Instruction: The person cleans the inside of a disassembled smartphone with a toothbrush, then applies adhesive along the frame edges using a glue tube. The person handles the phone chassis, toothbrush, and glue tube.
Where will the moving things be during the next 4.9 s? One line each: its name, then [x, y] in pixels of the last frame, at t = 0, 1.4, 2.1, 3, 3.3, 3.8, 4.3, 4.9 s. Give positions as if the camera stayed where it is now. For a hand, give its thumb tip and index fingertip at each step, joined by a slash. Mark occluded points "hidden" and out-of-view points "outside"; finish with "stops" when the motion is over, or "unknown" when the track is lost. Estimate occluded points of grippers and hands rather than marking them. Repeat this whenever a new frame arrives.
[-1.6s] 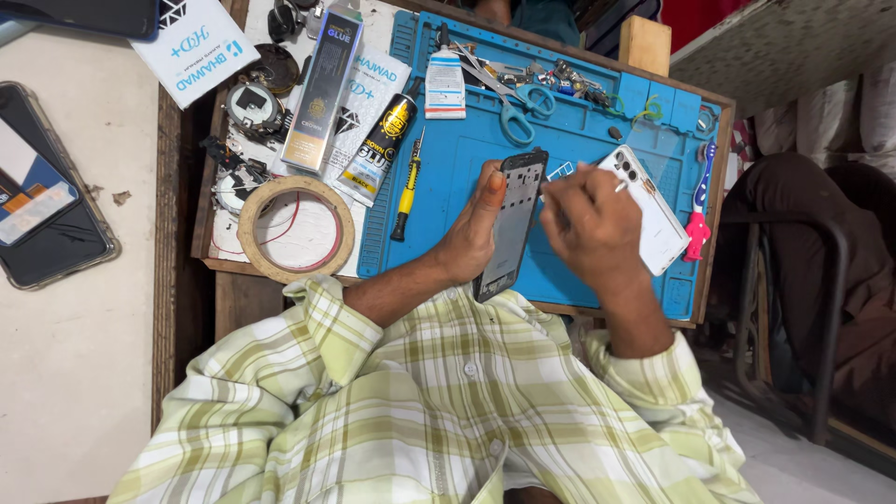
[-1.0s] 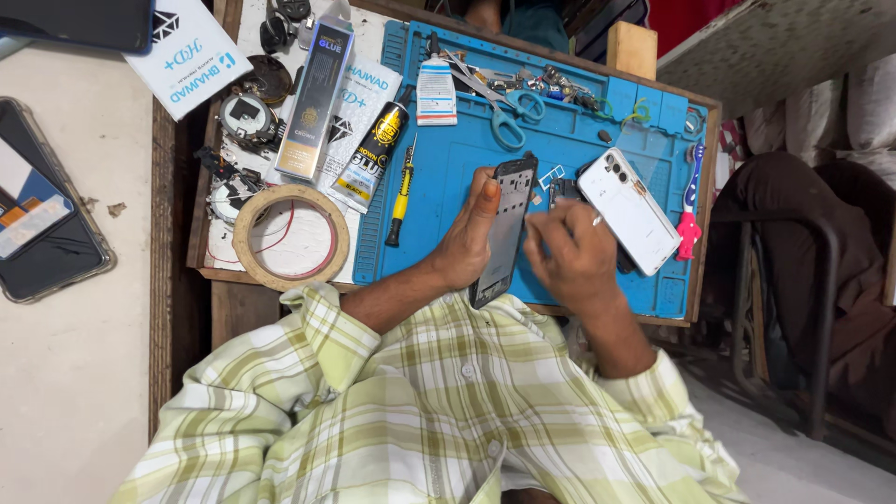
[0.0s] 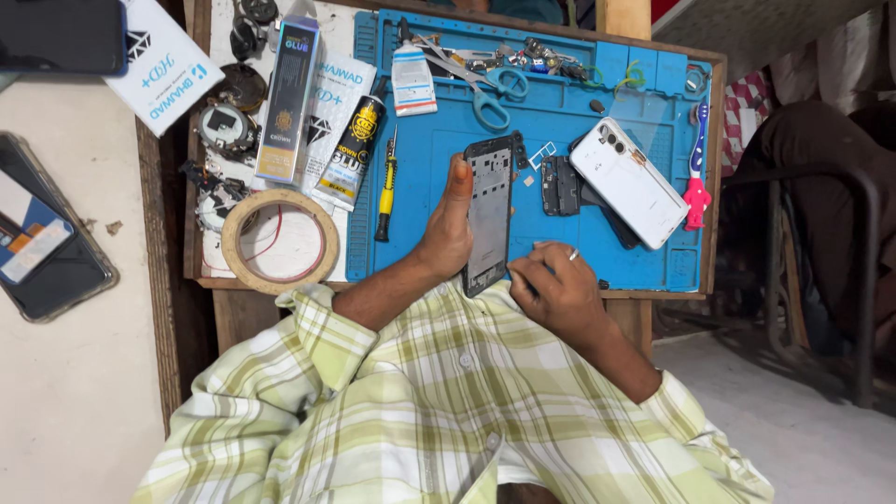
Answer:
black and silver phone chassis: [489, 216] [485, 238] [477, 233] [477, 235] [478, 241] [476, 243] [478, 246] [480, 254]
small metal blade: [510, 266] [504, 287] [552, 200] [540, 177] [521, 165] hidden hidden hidden
left hand: [456, 167]/[499, 171] [451, 212]/[497, 196] [432, 177]/[500, 173] [429, 176]/[502, 182] [432, 173]/[505, 184] [435, 175]/[504, 191] [445, 170]/[512, 192] [455, 187]/[514, 210]
right hand: [514, 274]/[515, 267] [511, 295]/[512, 289] [561, 207]/[562, 196] [548, 186]/[551, 177] [536, 174]/[533, 166] [520, 177]/[519, 174] [536, 192]/[527, 179] [537, 227]/[533, 212]

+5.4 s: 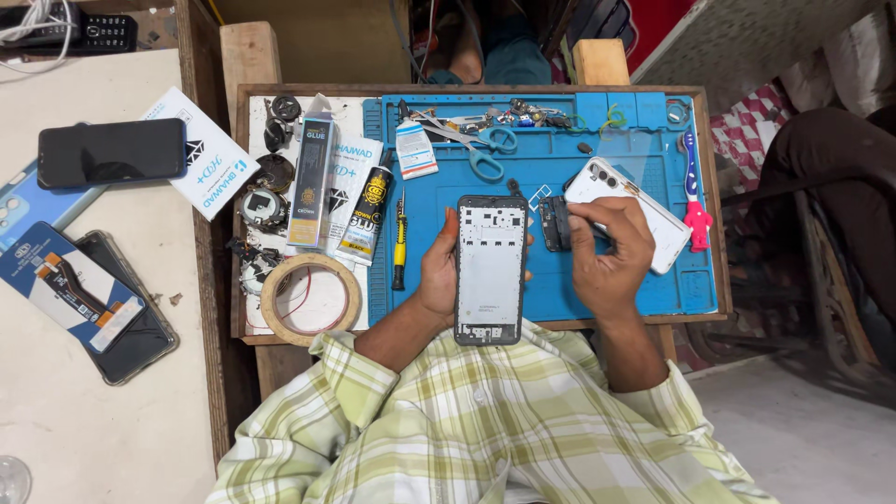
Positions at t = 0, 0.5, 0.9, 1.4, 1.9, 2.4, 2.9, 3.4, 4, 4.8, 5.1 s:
black and silver phone chassis: [490, 270] [487, 269] [484, 272] [476, 269] [486, 270] [479, 250] [474, 242] stops
small metal blade: [564, 204] [498, 209] [482, 222] [462, 239] [455, 258] [449, 276] [451, 317] [460, 320] [569, 247] hidden hidden
left hand: [446, 208]/[517, 217] [454, 216]/[504, 219] [456, 219]/[500, 218] [449, 218]/[500, 223] [458, 220]/[502, 219] [442, 203]/[494, 200] [432, 196]/[489, 187] stops
right hand: [571, 215]/[576, 206] [509, 219]/[511, 203] [480, 210]/[485, 199] [469, 249]/[467, 238] [487, 207]/[494, 204] [458, 285]/[457, 279] [469, 327]/[457, 322] [476, 318]/[471, 320] [582, 251]/[583, 249] [568, 159]/[571, 149] [611, 125]/[604, 107]

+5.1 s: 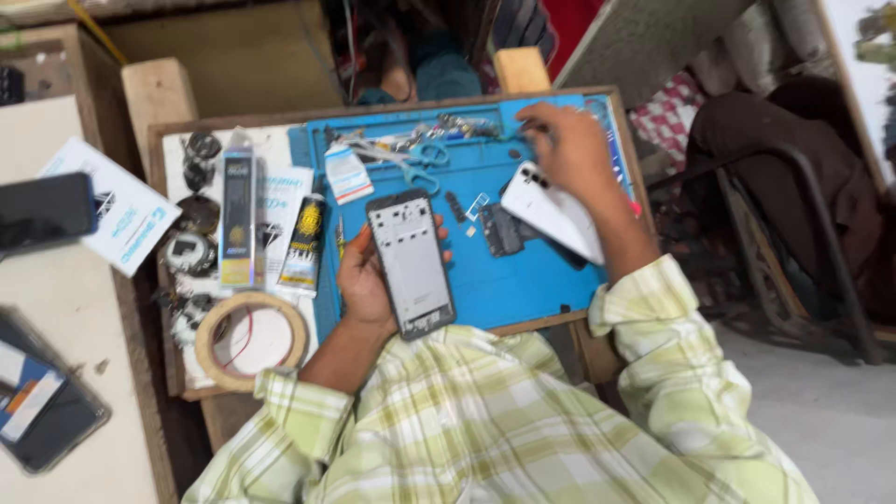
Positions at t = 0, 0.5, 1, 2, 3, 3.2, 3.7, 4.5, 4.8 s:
black and silver phone chassis: [412, 265] [409, 266] [391, 258] [411, 253] [285, 205] [264, 204] [278, 213] [381, 232] [376, 240]
blue and pink toothbrush: [622, 175] [622, 175] [608, 180] [417, 242] [431, 243] [421, 251] [429, 250] [392, 216] [442, 174]
left hand: [362, 225]/[420, 207] [363, 225]/[421, 207] [346, 221]/[399, 202] [349, 219]/[417, 193] [187, 207]/[265, 139] [162, 213]/[226, 137] [167, 215]/[252, 133] [303, 204]/[390, 166] [302, 220]/[384, 166]
right hand: [529, 133]/[520, 117] [488, 160]/[493, 150] [603, 199]/[627, 198] [430, 257]/[415, 227] [440, 276]/[418, 260] [424, 273]/[400, 247] [436, 282]/[420, 266] [411, 242]/[394, 215] [450, 197]/[438, 167]

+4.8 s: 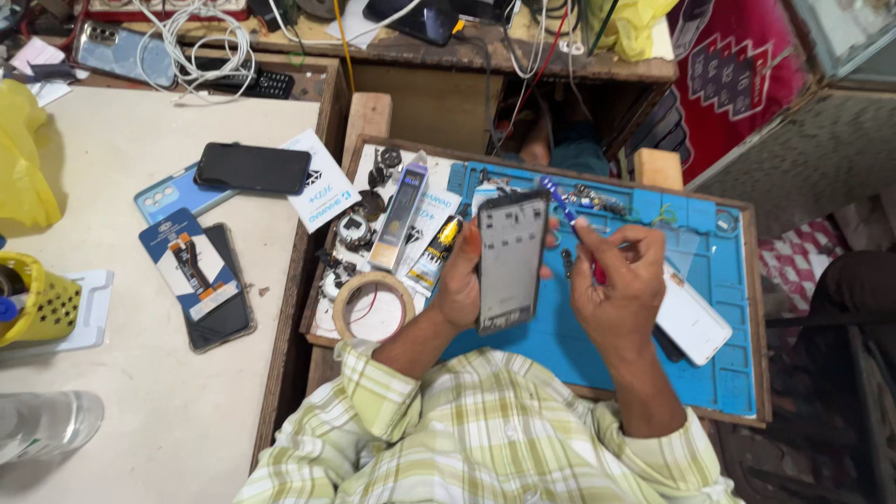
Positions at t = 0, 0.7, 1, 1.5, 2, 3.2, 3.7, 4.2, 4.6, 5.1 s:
black and silver phone chassis: [511, 262] [512, 270] [507, 267] [476, 240] [506, 262] [475, 236] [492, 251] [495, 244] [465, 218] [463, 217]
blue and pink toothbrush: [577, 230] [537, 271] [528, 277] [495, 299] [530, 244] [575, 274] [520, 233] [567, 223] [542, 327] [551, 291]
left hand: [465, 226]/[536, 206] [468, 227]/[538, 224] [465, 227]/[533, 225] [423, 199]/[498, 190] [457, 221]/[530, 217] [420, 189]/[498, 177] [445, 205]/[521, 202] [488, 249]/[511, 191] [454, 219]/[469, 151] [456, 225]/[474, 155]
right hand: [577, 250]/[579, 221] [549, 284]/[549, 257] [537, 291]/[537, 265] [505, 326]/[500, 295] [530, 266]/[534, 238] [581, 286]/[586, 260] [525, 259]/[518, 228] [566, 242]/[568, 211] [549, 335]/[540, 316] [557, 301]/[550, 283]

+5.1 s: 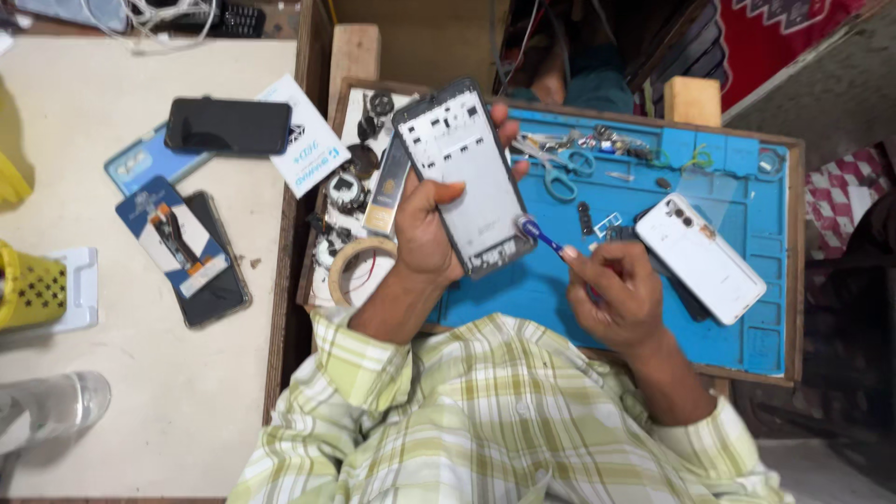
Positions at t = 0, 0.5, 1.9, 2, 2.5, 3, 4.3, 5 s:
black and silver phone chassis: [465, 179] [458, 182] [488, 198] [487, 197] [490, 203] [492, 203] [435, 176] [484, 217]
blue and pink toothbrush: [566, 256] [525, 323] [766, 227] [792, 218] [778, 237] [772, 239] stops
left hand: [456, 190]/[476, 103] [438, 168]/[455, 107] [424, 157]/[502, 132] [421, 158]/[503, 133] [424, 162]/[502, 135] [430, 160]/[501, 134] [386, 196]/[426, 140] [428, 191]/[501, 166]
right hand: [572, 266]/[565, 248] [534, 330]/[523, 310] [765, 251]/[773, 234] [800, 259]/[802, 238] [767, 263]/[786, 243] [776, 265]/[788, 244] [818, 278]/[828, 259] [716, 250]/[722, 230]

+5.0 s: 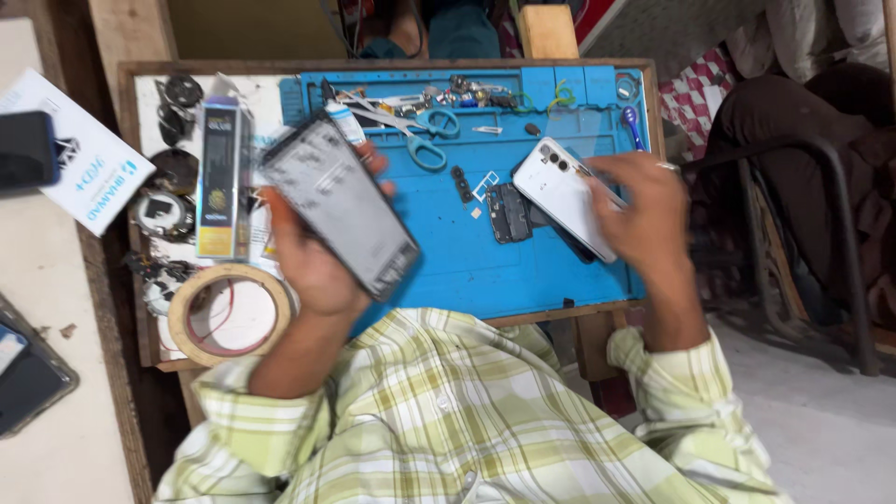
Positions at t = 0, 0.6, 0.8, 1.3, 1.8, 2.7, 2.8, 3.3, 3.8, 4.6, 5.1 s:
black and silver phone chassis: [340, 206] [388, 228] [386, 230] [372, 234] [369, 231] [363, 226] [362, 227] [367, 230] stops
small metal blade: [487, 130] [482, 128] hidden hidden hidden [433, 258] [431, 260] [428, 251] [438, 258] [435, 266] [433, 259]
left hand: [259, 192]/[343, 142] [329, 214]/[385, 170] [329, 222]/[379, 172] [313, 245]/[346, 182] [298, 240]/[354, 171] [292, 227]/[358, 175] [294, 231]/[362, 179] [297, 224]/[369, 179] [295, 223]/[367, 178] [332, 246]/[375, 187] [318, 231]/[367, 184]
right hand: [591, 183]/[592, 162] [485, 130]/[488, 122] [490, 129]/[498, 121] [492, 266]/[480, 244] [479, 258]/[479, 251] [436, 261]/[441, 257] [436, 267]/[441, 262] [434, 253]/[438, 248] [445, 262]/[445, 255] [445, 269]/[448, 267] [446, 262]/[453, 261]

